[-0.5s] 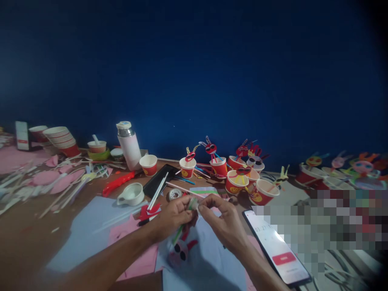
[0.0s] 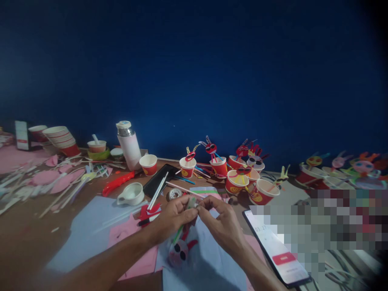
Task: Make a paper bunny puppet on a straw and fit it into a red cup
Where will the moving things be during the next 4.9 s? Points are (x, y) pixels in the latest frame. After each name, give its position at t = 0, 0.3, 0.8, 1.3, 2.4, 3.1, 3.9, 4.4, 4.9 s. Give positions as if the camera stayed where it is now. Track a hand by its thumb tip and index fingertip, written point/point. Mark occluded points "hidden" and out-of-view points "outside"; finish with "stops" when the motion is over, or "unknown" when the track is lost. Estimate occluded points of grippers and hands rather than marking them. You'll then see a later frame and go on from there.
bundle of green and pale straws: (181, 230) (181, 227) (181, 227) (187, 218) (183, 223) (184, 228) (179, 215) (166, 210) (179, 219)
left hand: (199, 211)/(202, 207) (196, 204)/(202, 210) (195, 202)/(203, 204) (194, 204)/(199, 193) (197, 204)/(194, 212) (201, 212)/(201, 214) (181, 221)/(182, 221) (170, 209)/(180, 209) (184, 208)/(188, 214)
right hand: (201, 207)/(201, 216) (200, 207)/(201, 215) (201, 205)/(202, 215) (206, 197)/(199, 201) (199, 200)/(195, 203) (199, 201)/(200, 213) (180, 207)/(184, 217) unknown

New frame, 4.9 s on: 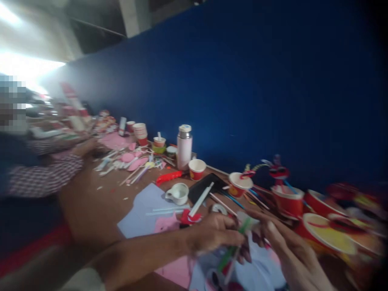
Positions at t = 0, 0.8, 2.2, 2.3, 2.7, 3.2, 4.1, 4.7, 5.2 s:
bundle of green and pale straws: (233, 249) (242, 263) (242, 268) (242, 270) (243, 268) (246, 269) (228, 275) (223, 267) (218, 261)
left hand: (249, 242)/(248, 250) (258, 252)/(256, 255) unknown
right hand: (259, 225)/(248, 216) (260, 242)/(255, 245) (254, 245)/(252, 246) (253, 245)/(251, 248) (253, 245)/(250, 248) (255, 247)/(251, 255) (239, 258)/(233, 267) (239, 260)/(235, 270) (302, 253)/(294, 260)

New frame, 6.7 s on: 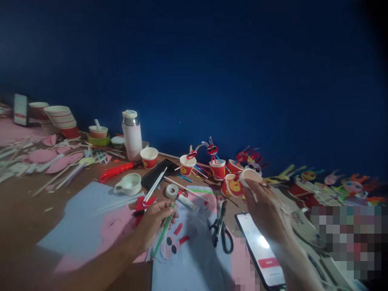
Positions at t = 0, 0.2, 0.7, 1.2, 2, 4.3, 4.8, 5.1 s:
bundle of green and pale straws: (164, 231) (163, 231) (163, 233) (163, 232) (163, 233) (144, 212) (155, 229) (156, 244)
paper bunny face with red ears: (172, 245) (172, 245) (172, 245) (172, 245) (172, 245) (172, 245) (174, 245) (191, 226)
red cup with yellow bunny puppet: (250, 181) (219, 175) (209, 174) (208, 174) (212, 175) (211, 179) stops
right hand: (247, 188)/(244, 181) (220, 178)/(218, 177) (209, 179)/(206, 179) (205, 179)/(204, 179) (208, 177)/(208, 178) (176, 239)/(172, 234) (182, 238)/(178, 241) (200, 219)/(196, 222)

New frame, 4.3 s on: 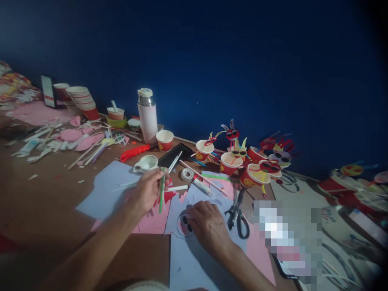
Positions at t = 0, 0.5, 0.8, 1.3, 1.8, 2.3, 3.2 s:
bundle of green and pale straws: (162, 192) (172, 208) (174, 221) (176, 236) stops
paper bunny face with red ears: (187, 223) (190, 224) (209, 209) (206, 214) (207, 219) (206, 221) (204, 223)
left hand: (166, 173)/(166, 171) (184, 190)/(187, 194) (191, 205)/(194, 204) (197, 229)/(203, 227) (196, 232)/(204, 231) (193, 233)/(202, 234) (202, 227)/(196, 231)
right hand: (191, 218)/(188, 214) (198, 218)/(195, 220) (219, 204)/(214, 206) (214, 204)/(208, 206) (213, 209)/(207, 211) (213, 211)/(206, 214) (210, 213)/(204, 216)

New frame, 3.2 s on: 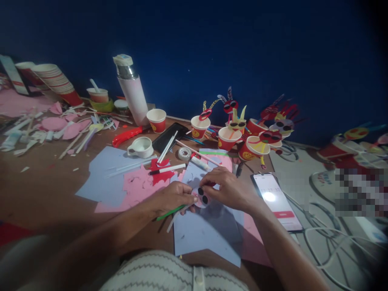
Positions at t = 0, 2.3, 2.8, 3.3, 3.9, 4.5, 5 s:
bundle of green and pale straws: (173, 212) (181, 197) stops
paper bunny face with red ears: (201, 196) (187, 168) (189, 172) stops
left hand: (199, 200)/(195, 204) (189, 175)/(188, 177) unknown
right hand: (207, 187)/(202, 190) (191, 178)/(193, 183) (192, 178)/(195, 185) (194, 175)/(197, 186) (192, 176)/(197, 187) (192, 176)/(198, 187) (190, 179)/(197, 189)

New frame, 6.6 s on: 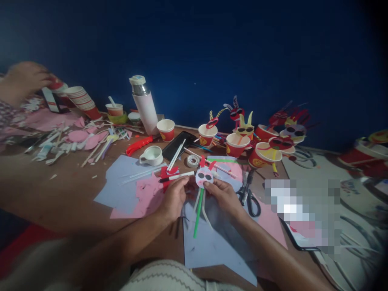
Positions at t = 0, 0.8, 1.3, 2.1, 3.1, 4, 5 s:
bundle of green and pale straws: (199, 210) (198, 219) (199, 220) (199, 218) (199, 215) (199, 213) (199, 211)
paper bunny face with red ears: (204, 177) (200, 185) (200, 185) (200, 186) (202, 182) stops
left hand: (190, 177)/(198, 180) (201, 191)/(204, 187) (199, 189)/(200, 192) (197, 179)/(193, 186) (199, 186)/(197, 188) stops
right hand: (204, 182)/(208, 193) (201, 191)/(204, 199) (200, 191)/(202, 198) (199, 190)/(204, 199) (202, 187)/(206, 197) stops

